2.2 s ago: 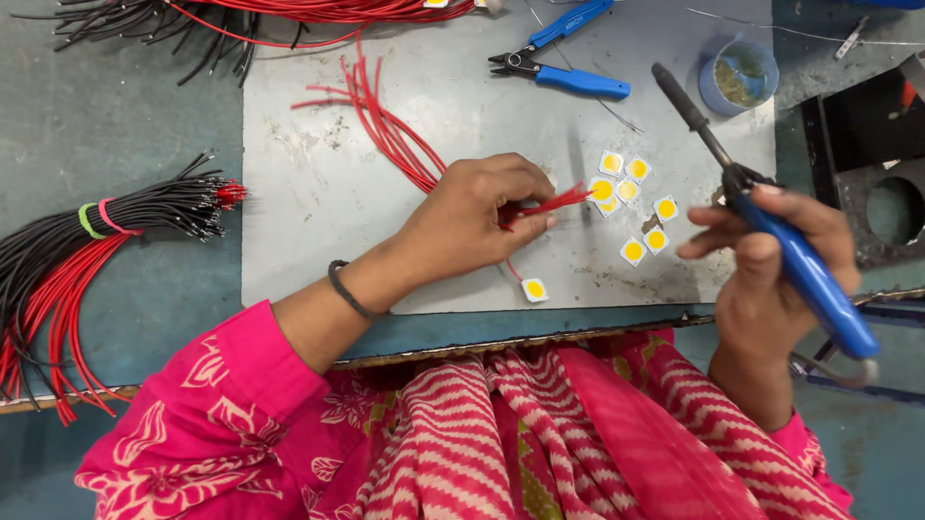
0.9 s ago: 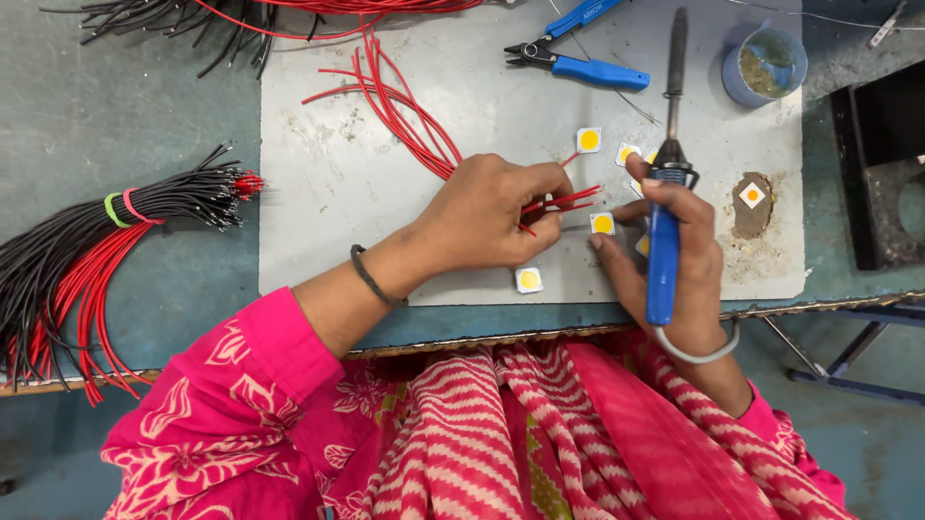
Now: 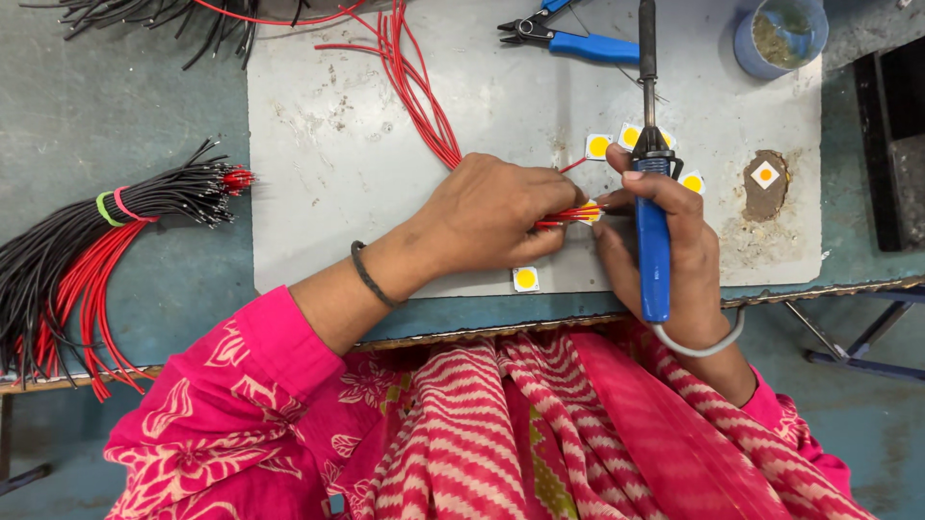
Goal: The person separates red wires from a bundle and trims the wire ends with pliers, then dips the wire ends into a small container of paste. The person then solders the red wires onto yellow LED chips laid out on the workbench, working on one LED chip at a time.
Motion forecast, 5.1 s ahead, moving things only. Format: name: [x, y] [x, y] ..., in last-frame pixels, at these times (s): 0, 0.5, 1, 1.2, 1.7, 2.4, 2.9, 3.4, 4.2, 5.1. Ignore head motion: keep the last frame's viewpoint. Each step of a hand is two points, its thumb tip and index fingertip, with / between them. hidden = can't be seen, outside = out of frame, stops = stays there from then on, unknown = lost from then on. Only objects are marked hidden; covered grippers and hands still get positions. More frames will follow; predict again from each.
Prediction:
blue soldering iron: [652, 170] outside outside outside outside [784, 253] [763, 253] [747, 288] [759, 262] [806, 255]
small bunch of red wires: [448, 152] [434, 163] [434, 165] [435, 165] [436, 165] [455, 155] [458, 157] [436, 159] [455, 156] [457, 157]
yellow LED chip: [526, 277] [512, 292] [514, 294] [516, 294] [516, 294] [531, 281] [533, 280] [514, 288] [531, 280] [532, 279]
left hand: [556, 234]/[560, 210] [541, 247]/[554, 220] [538, 248]/[555, 222] [540, 248]/[557, 222] [545, 245]/[558, 219] [562, 234]/[575, 202] [561, 237]/[572, 206] [542, 246]/[549, 220] [559, 237]/[562, 211] [561, 236]/[566, 208]
right hand: [604, 225]/[639, 183] outside outside outside outside [843, 247]/[843, 251] [796, 239]/[818, 236] [740, 271]/[742, 264] [775, 249]/[789, 242] [870, 255]/[881, 242]

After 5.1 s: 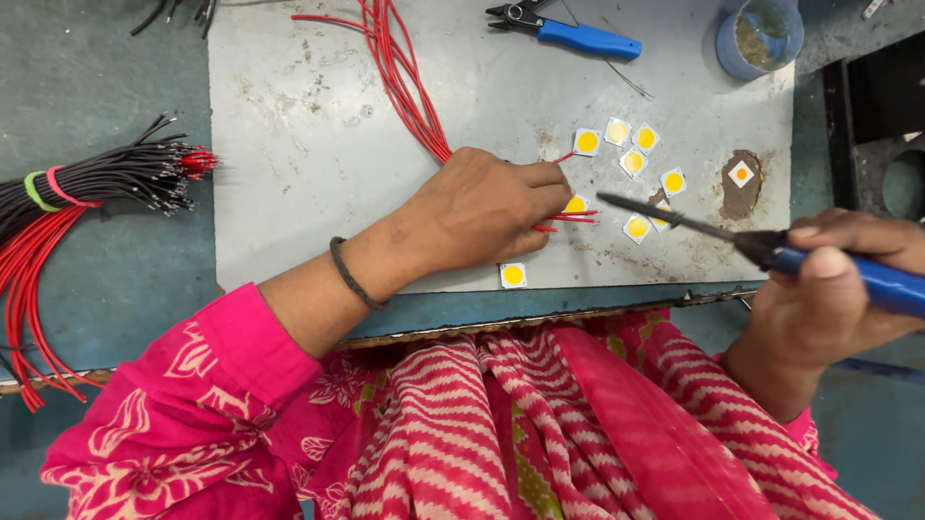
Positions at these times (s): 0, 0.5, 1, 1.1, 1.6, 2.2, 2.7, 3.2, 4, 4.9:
blue soldering iron: [773, 253] [737, 202] [680, 188] [683, 184] [676, 182] [661, 180] [675, 182] [792, 276] [740, 277] [750, 280]
small bunch of red wires: [437, 147] [425, 149] [431, 151] [430, 150] [432, 149] [435, 153] [439, 154] [448, 154] stops
yellow LED chip: [512, 274] [546, 248] [558, 243] [558, 241] [545, 247] [543, 263] [539, 266] [546, 263] stops
yellow LED chip: [587, 143] [579, 96] [575, 85] [575, 84] [574, 86] [575, 98] [584, 124] stops
yellow LED chip: [575, 205] [592, 120] [584, 106] [583, 106] [586, 113] [589, 143] [590, 149] stops
yellow LED chip: [637, 227] [637, 227] [607, 230] [603, 234] [592, 233] [580, 223] stops
left hand: [542, 232]/[547, 203] [554, 178]/[555, 164] [559, 207]/[576, 178] [556, 210]/[569, 190] [550, 214]/[553, 196] [547, 236]/[547, 216] [546, 242]/[546, 220] [549, 238]/[563, 213] stops
right hand: [832, 254]/[840, 241] [676, 245]/[722, 219] [609, 246]/[663, 209] [604, 249]/[669, 206] [604, 243]/[662, 204] [588, 240]/[648, 194] [623, 229]/[672, 184] [864, 277]/[844, 276] [758, 264]/[767, 261] [792, 271]/[793, 266]

